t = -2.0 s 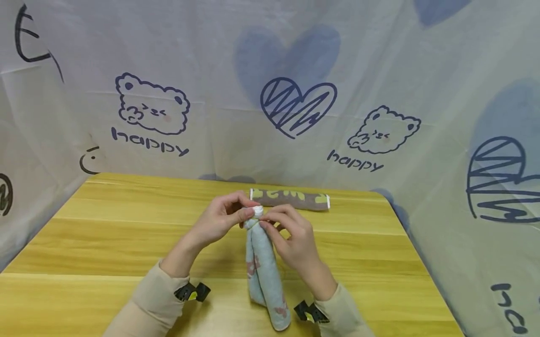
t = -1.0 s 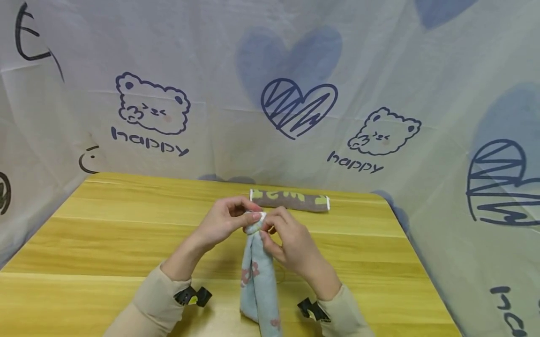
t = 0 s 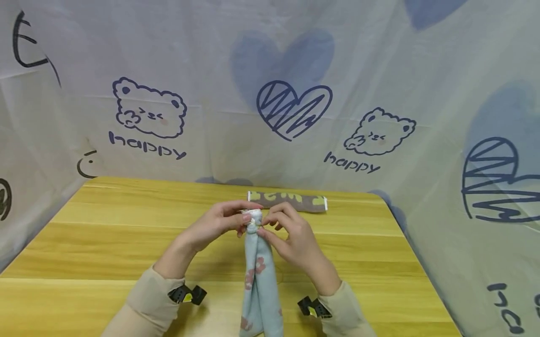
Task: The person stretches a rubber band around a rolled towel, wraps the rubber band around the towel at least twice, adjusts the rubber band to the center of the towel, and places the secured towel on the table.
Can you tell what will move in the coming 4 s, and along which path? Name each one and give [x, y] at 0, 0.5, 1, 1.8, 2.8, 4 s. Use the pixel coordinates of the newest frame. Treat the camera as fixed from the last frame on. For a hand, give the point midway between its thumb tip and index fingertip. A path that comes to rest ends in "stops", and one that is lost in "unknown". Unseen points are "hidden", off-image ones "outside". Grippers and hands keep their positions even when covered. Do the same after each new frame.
light blue rolled towel with pink flowers: [261, 274] [266, 271] [265, 273] [251, 270] [260, 271] [264, 266]
right hand: [260, 226] [260, 220] [259, 220] [258, 224] [265, 217] [261, 215]

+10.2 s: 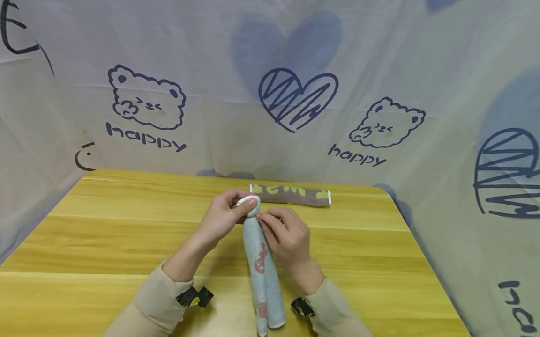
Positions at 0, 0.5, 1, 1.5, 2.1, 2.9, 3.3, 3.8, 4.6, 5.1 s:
light blue rolled towel with pink flowers: [261, 262] [260, 262] [256, 265] [258, 267] [251, 263] [253, 265] [265, 262] [265, 239] [255, 239] [267, 253]
thin yellow rubber band: [253, 216] [252, 217] [252, 222] [253, 222] [253, 221] [251, 221] [250, 219] [252, 220] [251, 225] [252, 228]
right hand: [257, 213] [257, 214] [254, 217] [258, 216] [259, 219] [255, 218] [253, 216] [256, 216] [253, 221] [256, 224]

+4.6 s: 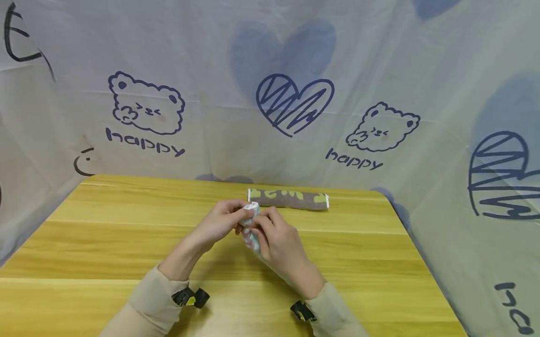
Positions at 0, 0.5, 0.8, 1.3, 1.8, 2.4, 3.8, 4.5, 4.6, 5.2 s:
light blue rolled towel with pink flowers: [253, 242] [265, 256] [269, 253] [258, 261] [260, 258] [260, 260] [251, 263] [246, 259] [246, 260] [243, 263]
left hand: [253, 211] [251, 208] [256, 202] [250, 199] [253, 202] stops

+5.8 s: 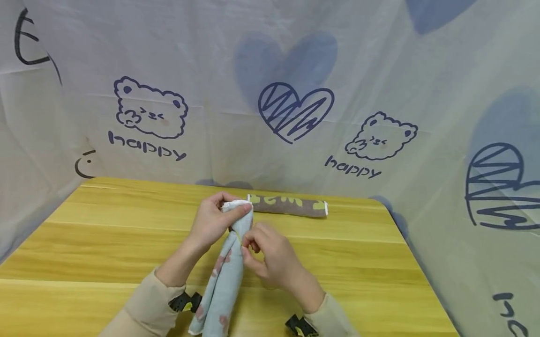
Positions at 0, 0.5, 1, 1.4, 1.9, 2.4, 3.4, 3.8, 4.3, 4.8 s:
light blue rolled towel with pink flowers: [228, 268] [241, 261] [244, 255] [248, 255] [255, 257] [243, 260] [258, 259] [256, 248] stops
thin yellow rubber band: [238, 237] [248, 231] [250, 232] [249, 225] [249, 222] [247, 234] [256, 235] [253, 224] [252, 225] [249, 230]
right hand: [246, 242] [254, 232] [256, 230] [255, 225] [253, 223] [249, 233] [258, 235] [258, 225] [256, 224] [251, 228]

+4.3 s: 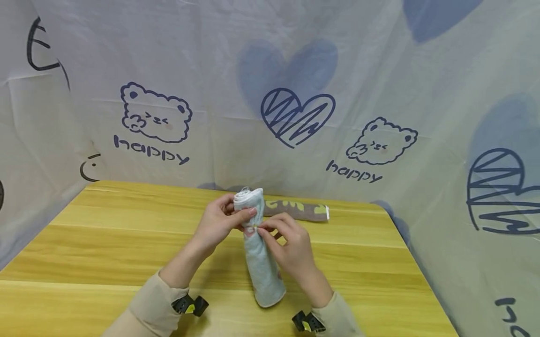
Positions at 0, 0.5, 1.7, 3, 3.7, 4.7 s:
light blue rolled towel with pink flowers: [258, 249] [256, 251] [246, 239] [259, 241] [257, 238] [251, 246]
left hand: [252, 206] [252, 208] [240, 199] [248, 197] [247, 197] [245, 200]
right hand: [258, 226] [253, 230] [247, 226] [258, 225] stops

